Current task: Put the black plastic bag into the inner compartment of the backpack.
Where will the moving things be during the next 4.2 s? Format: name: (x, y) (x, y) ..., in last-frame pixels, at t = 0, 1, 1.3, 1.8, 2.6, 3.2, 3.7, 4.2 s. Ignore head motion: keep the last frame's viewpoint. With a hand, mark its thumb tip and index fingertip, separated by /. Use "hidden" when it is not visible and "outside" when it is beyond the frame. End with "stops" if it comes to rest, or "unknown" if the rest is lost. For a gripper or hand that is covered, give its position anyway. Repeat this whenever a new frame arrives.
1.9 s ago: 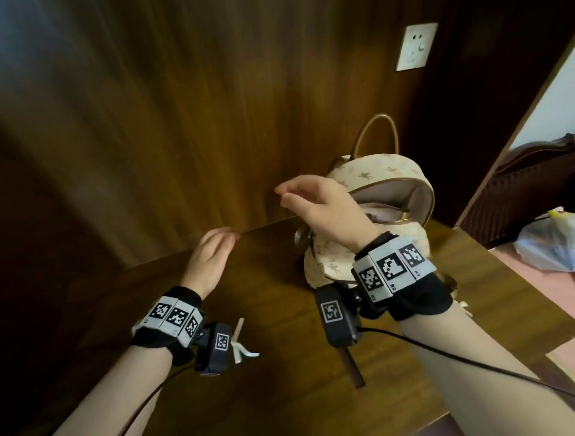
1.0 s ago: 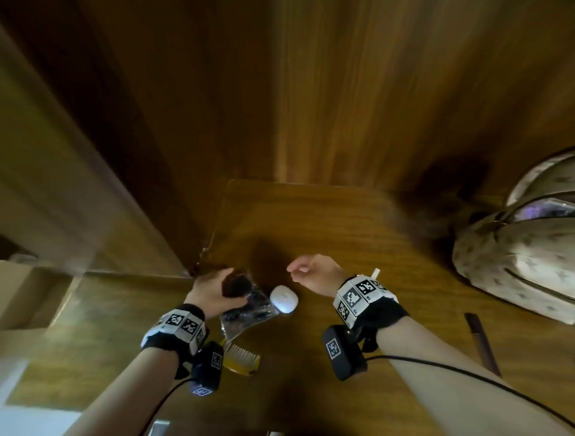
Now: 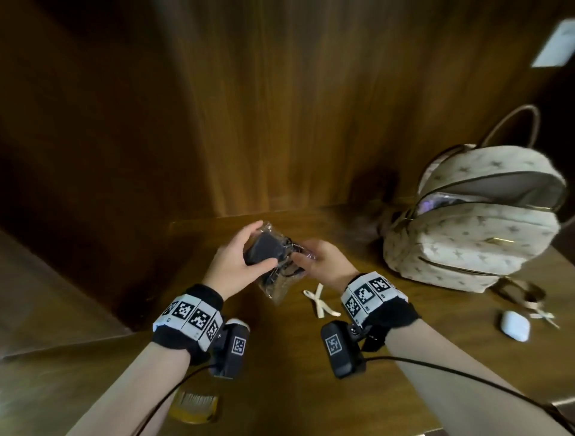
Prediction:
plastic bag with black chargers: (278, 259) outside (548, 184) (507, 212) (498, 213) (482, 217) (470, 216) (469, 216)
cream patterned backpack: (481, 220) (481, 220) (481, 220) (460, 228) (456, 229) (452, 230) stops
left hand: (275, 260)/(263, 219) (562, 174)/outside (487, 190)/(501, 180) (493, 229)/(491, 203) (473, 211)/(468, 219) (460, 226)/(460, 211) (457, 226)/(449, 214) (453, 220)/(455, 213)
right hand: (291, 253)/(293, 251) outside/(570, 174) outside (546, 212)/(549, 204) (538, 216)/(527, 209) (528, 218)/(519, 225) (503, 218)/(496, 223) (501, 220)/(498, 217)

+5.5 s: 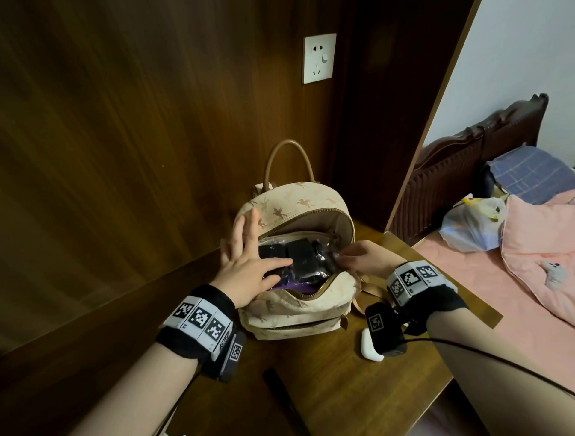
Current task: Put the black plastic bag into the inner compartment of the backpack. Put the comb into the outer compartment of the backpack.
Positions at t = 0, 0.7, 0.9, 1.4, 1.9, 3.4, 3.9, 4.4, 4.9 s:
plastic bag with black chargers: (296, 258) (293, 261) (292, 260) (294, 262) (287, 270) (257, 289) stops
dark straight comb: (286, 402) (286, 402) (286, 402) (286, 402) (286, 402) (286, 402) (281, 393) (281, 390) (279, 389)
left hand: (277, 278)/(295, 262) (276, 271)/(276, 239) (267, 264)/(267, 262) (265, 261)/(263, 259) (275, 272)/(267, 286) (234, 362)/(238, 354) (244, 398)/(247, 363) stops
right hand: (334, 259)/(330, 263) (331, 241)/(331, 234) (330, 243)/(330, 256) (335, 242)/(319, 256) (314, 238)/(302, 253) (315, 353)/(316, 352) (285, 397)/(285, 379) (285, 396)/(283, 371) (283, 397)/(282, 375)

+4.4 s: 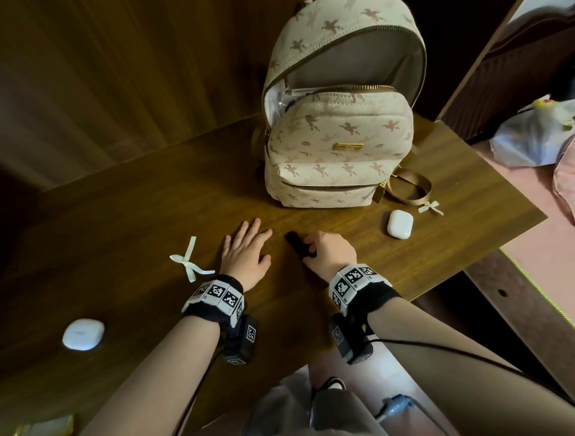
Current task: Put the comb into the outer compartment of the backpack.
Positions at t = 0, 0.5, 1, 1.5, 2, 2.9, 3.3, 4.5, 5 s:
dark straight comb: (303, 250) (302, 248) (306, 244) (350, 188) (356, 161) (329, 187) hidden hidden hidden
left hand: (267, 252)/(271, 226) (267, 253)/(272, 226) (270, 252)/(272, 228) (309, 187)/(264, 143) (309, 178)/(272, 153) (308, 176)/(273, 159) (308, 181)/(273, 157) (308, 181)/(272, 150) (243, 240)/(227, 217)
right hand: (307, 255)/(306, 236) (304, 255)/(305, 239) (310, 247)/(303, 237) (361, 198)/(350, 187) (357, 174)/(359, 167) (339, 211)/(339, 191) (331, 212)/(334, 185) (342, 223)/(342, 206) (315, 254)/(325, 231)

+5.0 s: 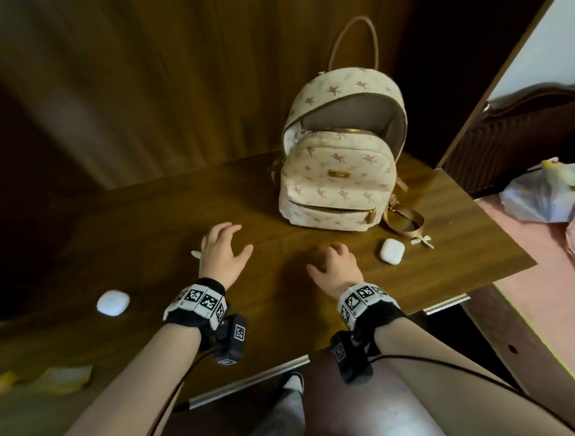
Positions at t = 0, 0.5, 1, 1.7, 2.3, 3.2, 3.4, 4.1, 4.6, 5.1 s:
yellow comb: (52, 380) (52, 380) (66, 375) (195, 352) (255, 359) (327, 228) (336, 212) (349, 183) (330, 195) (318, 207)
left hand: (250, 242)/(239, 224) (128, 346)/(94, 337) (155, 364)/(107, 349) (231, 384)/(233, 337) (263, 377)/(264, 351) (336, 230)/(316, 221) (322, 205)/(308, 202) (312, 204)/(290, 162) (310, 200)/(289, 162) (307, 200)/(291, 163)
right hand: (308, 264)/(321, 247) (247, 299)/(260, 275) (246, 308)/(260, 276) (260, 314)/(262, 282) (277, 319)/(272, 301) (337, 247)/(335, 242) (347, 225)/(340, 222) (351, 194)/(349, 185) (340, 205)/(340, 203) (336, 213)/(335, 212)

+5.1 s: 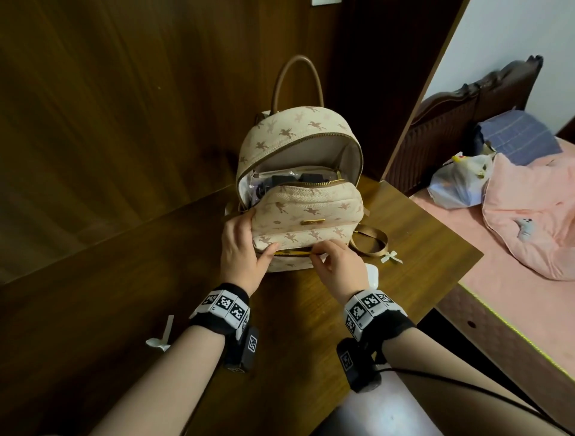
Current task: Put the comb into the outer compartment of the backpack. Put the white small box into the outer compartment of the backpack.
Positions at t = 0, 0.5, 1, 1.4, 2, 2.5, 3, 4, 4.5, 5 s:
left hand: (279, 247)/(254, 212) (278, 249)/(253, 213) (277, 250)/(253, 214) (277, 250)/(253, 215) (274, 249)/(253, 214) (274, 247)/(253, 213) (275, 247)/(252, 214) (277, 244)/(252, 215) (274, 250)/(250, 218) (297, 254)/(253, 217)
right hand: (312, 255)/(311, 252) (302, 260)/(298, 248) (304, 263)/(298, 251) (296, 248)/(299, 252) (298, 273)/(290, 250) (304, 283)/(294, 252) (295, 273)/(289, 250) (328, 291)/(313, 257) (349, 277)/(346, 259) (358, 283)/(365, 268)

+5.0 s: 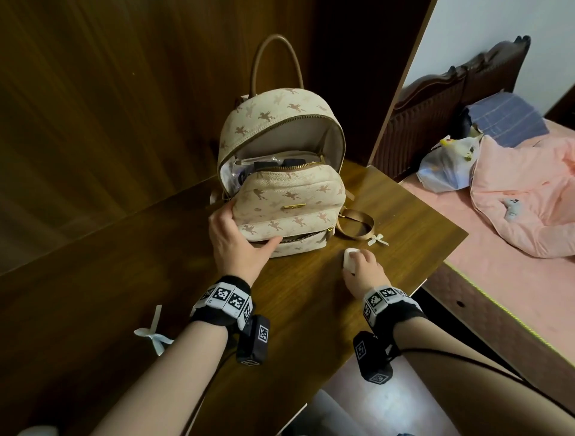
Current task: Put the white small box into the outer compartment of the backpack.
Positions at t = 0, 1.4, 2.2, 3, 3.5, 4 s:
small white earbud case: (350, 260) (302, 229) (280, 241) hidden hidden hidden
left hand: (281, 239)/(235, 203) (272, 231)/(237, 205) (264, 230)/(239, 206) (265, 231)/(239, 207) (264, 233)/(239, 206) (228, 249)/(213, 216)
right hand: (344, 266)/(352, 252) (304, 236)/(309, 221) (283, 252)/(281, 241) (282, 262)/(274, 240) (286, 263)/(275, 238) (288, 260)/(278, 252)

